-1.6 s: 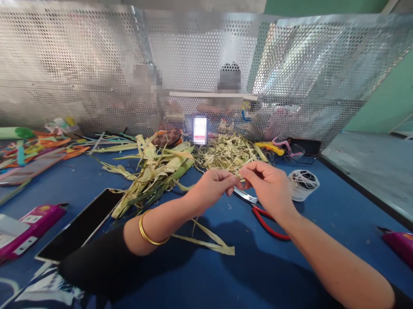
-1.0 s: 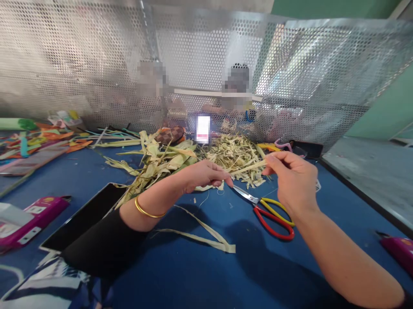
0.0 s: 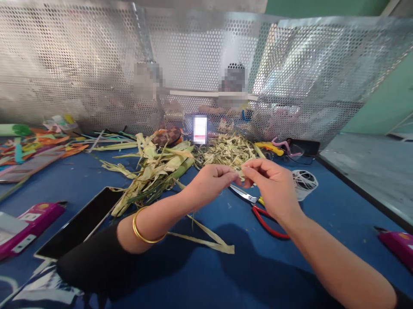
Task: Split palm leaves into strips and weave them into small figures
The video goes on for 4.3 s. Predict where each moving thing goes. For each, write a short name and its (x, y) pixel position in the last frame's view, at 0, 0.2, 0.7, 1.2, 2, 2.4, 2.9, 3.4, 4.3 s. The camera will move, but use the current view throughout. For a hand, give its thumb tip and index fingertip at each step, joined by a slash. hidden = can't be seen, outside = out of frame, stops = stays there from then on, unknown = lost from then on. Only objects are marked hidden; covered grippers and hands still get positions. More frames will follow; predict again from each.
small bunch of palm leaf strips: (239, 173) (240, 172) (237, 175) (220, 186) (234, 173) (237, 171) (239, 175) (223, 165) (232, 183)
pale palm leaf strip: (200, 241) (200, 241) (200, 241) (200, 241) (200, 241) (200, 241) (200, 241) (200, 241) (236, 184)
left hand: (239, 174)/(240, 186) (235, 174)/(236, 186) (234, 175)/(231, 188) (226, 177)/(225, 190) (229, 169)/(227, 184) (232, 172)/(225, 187) (238, 176)/(237, 191) (224, 164)/(225, 177) (228, 175)/(225, 187)
right hand: (244, 168)/(241, 169) (241, 174)/(234, 168) (244, 170)/(244, 177) (226, 234)/(223, 242) (239, 173)/(239, 177) (243, 169)/(242, 161) (241, 173)/(240, 176) (224, 236)/(222, 235) (230, 186)/(230, 187)

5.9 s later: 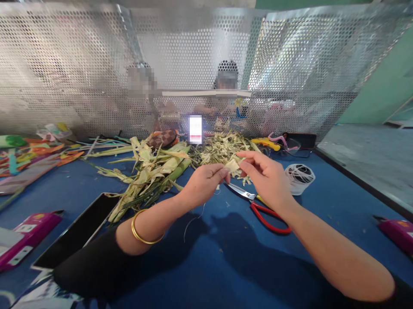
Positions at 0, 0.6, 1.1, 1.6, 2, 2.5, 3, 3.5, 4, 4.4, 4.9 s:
small bunch of palm leaf strips: (232, 167) (231, 175) (231, 177) (232, 177) (228, 168) (226, 140) (208, 162) (212, 164) (208, 172) (202, 188) (227, 174)
left hand: (228, 170)/(228, 185) (231, 173)/(229, 190) (230, 175)/(231, 190) (230, 179)/(228, 193) (215, 167)/(207, 180) (174, 128)/(180, 128) (224, 162)/(225, 172) (203, 149)/(207, 153) (201, 150)/(206, 155) (212, 154)/(213, 165) (235, 178)/(233, 193)
right hand: (240, 164)/(235, 158) (234, 170)/(229, 172) (239, 174)/(238, 183) (238, 176)/(240, 184) (253, 165)/(251, 174) (260, 155)/(262, 164) (226, 179)/(230, 191) (226, 180)/(229, 192) (215, 192)/(220, 200) (210, 198)/(213, 202) (228, 173)/(230, 178)

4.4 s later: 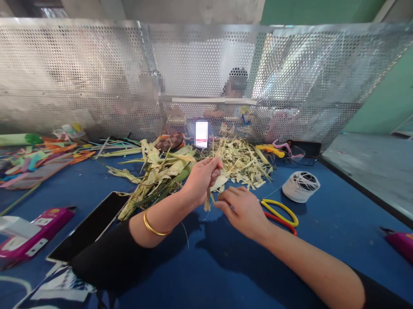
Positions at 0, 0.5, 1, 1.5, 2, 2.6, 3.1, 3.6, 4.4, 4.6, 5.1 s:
small bunch of palm leaf strips: (209, 191) (234, 178) (241, 183) (237, 181) (237, 184) (239, 182) (220, 192) (222, 178) (238, 176) (238, 180) (212, 196)
left hand: (220, 158)/(221, 169) (241, 182)/(239, 196) (242, 183)/(237, 197) (238, 180)/(237, 194) (238, 188)/(237, 199) (237, 185)/(240, 196) (235, 169)/(234, 179) (221, 161)/(223, 164) (242, 180)/(243, 192) (240, 181)/(243, 193) (227, 171)/(232, 178)
right hand: (217, 200)/(219, 205) (235, 177)/(237, 181) (241, 173)/(244, 177) (240, 180)/(233, 175) (242, 180)/(242, 188) (247, 177)/(243, 184) (269, 154)/(264, 156) (223, 191)/(223, 204) (239, 174)/(239, 177) (240, 175)/(243, 182) (272, 215)/(279, 211)

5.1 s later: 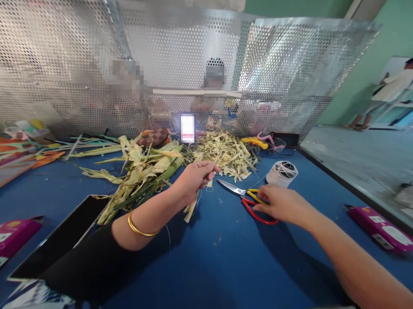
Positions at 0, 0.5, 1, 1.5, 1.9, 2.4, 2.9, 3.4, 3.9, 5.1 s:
red and yellow handled scissors: (250, 199) (239, 229) (239, 229) (239, 229) (239, 229) (239, 229) (270, 247) (281, 234) (261, 219) (256, 233)
white thread spool: (281, 174) (281, 174) (281, 174) (264, 183) (262, 180) (273, 181) (284, 182) stops
small bunch of palm leaf strips: (199, 191) (199, 202) (196, 206) (203, 217) (203, 211) (200, 207) stops
left hand: (213, 166)/(218, 172) (217, 172)/(221, 179) (218, 179)/(221, 185) (224, 192)/(224, 195) (219, 188)/(219, 190) (216, 186)/(217, 187) (217, 185)/(219, 188) (217, 185)/(219, 188) (217, 186)/(218, 188) (226, 181)/(231, 187)
right hand: (256, 204)/(263, 200) (261, 205)/(257, 203) (262, 181)/(258, 183) (230, 214)/(228, 215) (247, 176)/(260, 167) (265, 182)/(266, 170) (276, 253)/(262, 224) (274, 217)/(265, 224) (246, 214)/(247, 216) (245, 176)/(245, 182)

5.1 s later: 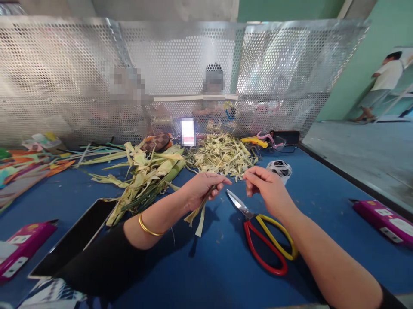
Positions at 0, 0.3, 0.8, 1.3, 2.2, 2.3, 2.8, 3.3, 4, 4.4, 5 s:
small bunch of palm leaf strips: (203, 204) (206, 206) (233, 198) (217, 170) (225, 193) (233, 207) (226, 196) (221, 179) (223, 184) (209, 207) (213, 212)
piece of white thread: (236, 178) (239, 175) (244, 184) (228, 181) (235, 192) (240, 194) (232, 194) (227, 186) (227, 190) (230, 181) (231, 185)
left hand: (225, 179)/(230, 185) (227, 188)/(229, 191) (231, 201)/(228, 211) (219, 174)/(220, 184) (220, 197)/(221, 202) (227, 206)/(228, 215) (219, 198)/(221, 204) (217, 183)/(219, 189) (222, 183)/(224, 192) (229, 187)/(232, 191) (231, 190)/(232, 193)
right hand: (243, 173)/(244, 180) (248, 170)/(249, 177) (252, 172)/(252, 180) (235, 194)/(239, 202) (240, 190)/(239, 198) (242, 185)/(241, 193) (237, 192)/(236, 199) (233, 194)/(234, 203) (230, 193)/(234, 203) (237, 183)/(238, 194) (235, 185)/(235, 188)

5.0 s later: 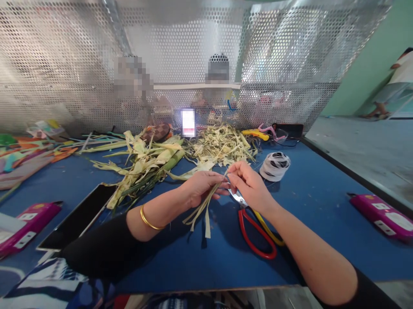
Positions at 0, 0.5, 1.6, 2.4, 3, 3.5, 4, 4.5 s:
small bunch of palm leaf strips: (208, 199) (204, 209) (199, 198) (208, 187) (197, 211) (203, 211) (202, 223) (198, 218)
piece of white thread: (226, 174) (216, 185) (216, 185) (214, 189) (216, 188) (213, 190) (217, 194) (220, 188)
left hand: (227, 179)/(228, 182) (214, 183)/(216, 185) (212, 185)/(214, 189) (209, 186)/(211, 191) (212, 187)/(213, 189) (213, 188)/(214, 190) (216, 198)/(215, 191) (213, 193)/(214, 195)
right hand: (230, 174)/(231, 177) (217, 188)/(219, 191) (222, 187)/(220, 192) (217, 194)/(221, 204) (220, 183)/(222, 190) (214, 193)/(214, 198) (216, 193)/(220, 200) (226, 195)/(229, 199)

